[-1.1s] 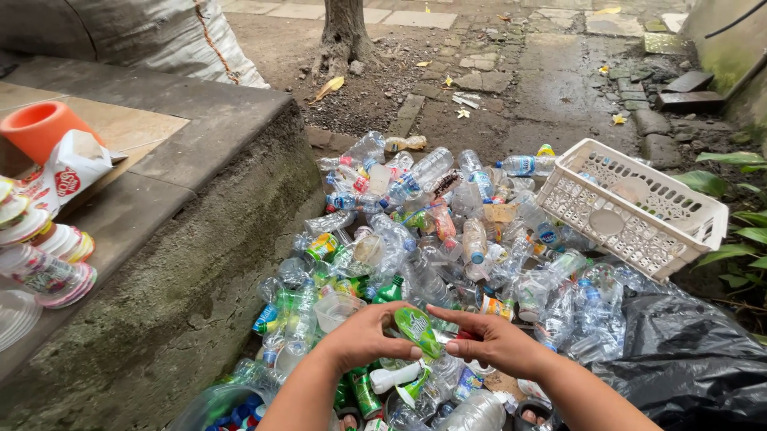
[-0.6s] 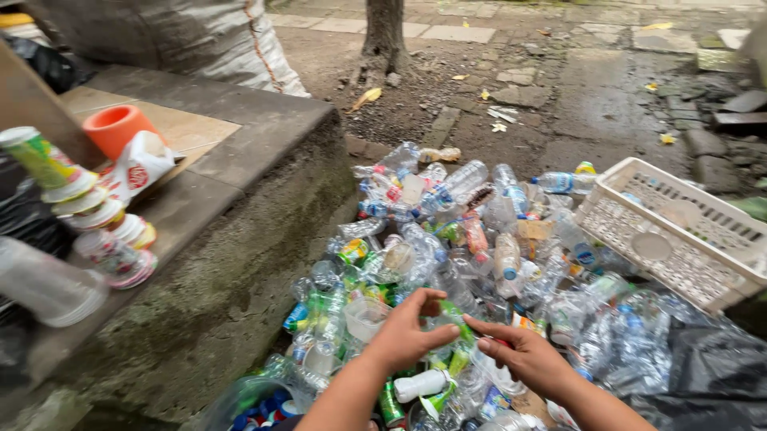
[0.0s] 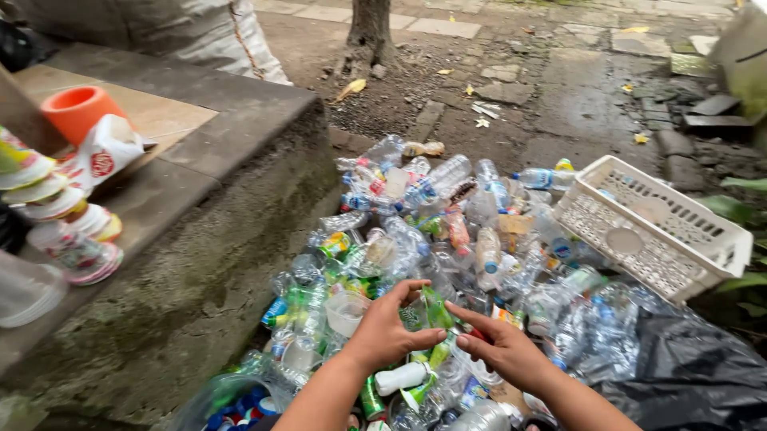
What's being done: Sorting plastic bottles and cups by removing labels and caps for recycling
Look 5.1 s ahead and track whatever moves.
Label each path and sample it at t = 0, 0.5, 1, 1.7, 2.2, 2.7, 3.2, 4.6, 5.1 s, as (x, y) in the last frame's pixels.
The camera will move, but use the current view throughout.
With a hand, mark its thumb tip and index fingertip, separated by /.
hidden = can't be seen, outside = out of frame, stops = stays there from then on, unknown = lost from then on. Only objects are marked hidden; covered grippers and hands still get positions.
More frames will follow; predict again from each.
small red-handled cutter knife: (478, 336) (485, 335) (480, 337) (481, 342) (478, 335) (480, 334) (475, 335) (472, 342) (490, 317)
left hand: (439, 339)/(429, 287) (440, 338)/(429, 285) (435, 337)/(427, 285) (432, 343)/(431, 293) (443, 340)/(428, 291) (432, 317)/(428, 291) (444, 323)/(411, 283) (440, 340)/(424, 285) (439, 356)/(429, 309)
right hand: (460, 339)/(447, 308) (468, 339)/(454, 305) (469, 341)/(453, 309) (469, 352)/(449, 315) (462, 342)/(448, 311) (466, 338)/(450, 316) (459, 336)/(448, 317) (462, 344)/(446, 316) (483, 315)/(468, 291)

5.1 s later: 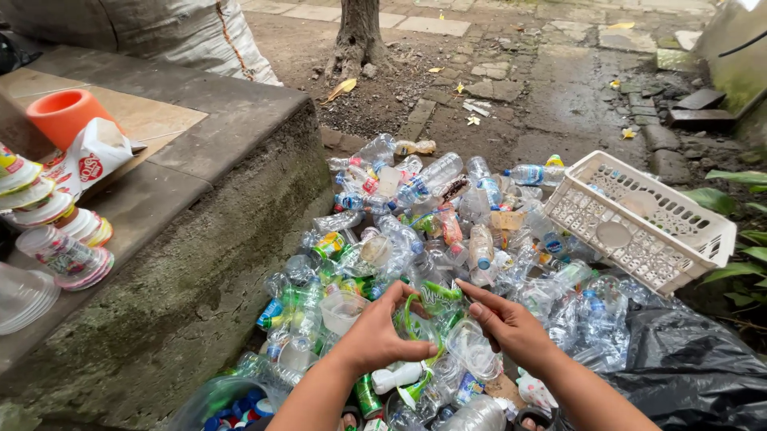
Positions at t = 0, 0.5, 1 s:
left hand: (428, 351)/(418, 305) (432, 346)/(420, 302) (415, 315)/(429, 302)
right hand: (473, 309)/(458, 285) (463, 342)/(446, 305) (465, 325)/(442, 305)

